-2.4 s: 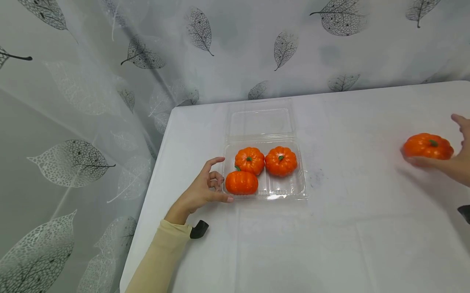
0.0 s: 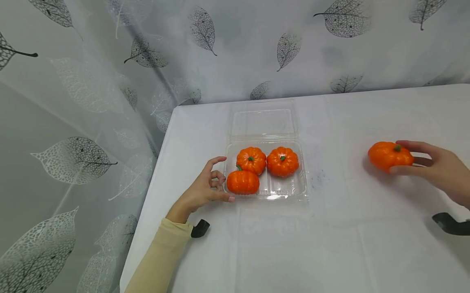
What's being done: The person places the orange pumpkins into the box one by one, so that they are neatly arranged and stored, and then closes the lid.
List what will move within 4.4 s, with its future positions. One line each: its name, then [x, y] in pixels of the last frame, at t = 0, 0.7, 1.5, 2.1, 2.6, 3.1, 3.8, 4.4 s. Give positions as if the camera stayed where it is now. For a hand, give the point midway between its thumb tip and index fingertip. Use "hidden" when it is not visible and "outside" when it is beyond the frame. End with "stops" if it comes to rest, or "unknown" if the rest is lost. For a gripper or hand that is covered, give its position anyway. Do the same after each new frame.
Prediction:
orange pumpkin: [390, 157] [339, 172] [300, 173] [289, 181] [287, 183] [286, 183] [284, 183] [281, 184]
right hand: [397, 151] [350, 165] [311, 167] [299, 178] [296, 182] [296, 186] [294, 183] [286, 185]

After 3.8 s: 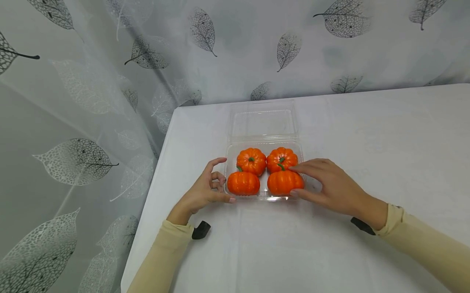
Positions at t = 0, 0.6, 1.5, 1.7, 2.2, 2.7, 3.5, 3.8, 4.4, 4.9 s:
left hand: [232, 178] [233, 178] [230, 171] [221, 160] [199, 123] [183, 90] [195, 113] [202, 116] unknown
right hand: [294, 183] [286, 185] [284, 184] [286, 182] [291, 155] [297, 90] [327, 95] [323, 104] [318, 108] [319, 98]

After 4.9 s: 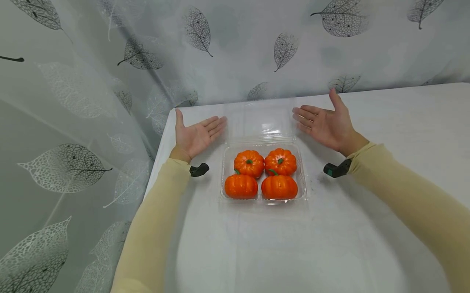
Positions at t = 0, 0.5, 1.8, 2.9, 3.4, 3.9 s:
clear plastic clamshell box: [262, 155] [261, 145] [261, 170] [263, 174] [262, 163] hidden
left hand: [200, 113] [193, 101] [213, 154] [221, 203] [223, 192] unknown
right hand: [317, 98] [319, 87] [311, 152] [312, 205] [308, 195] unknown

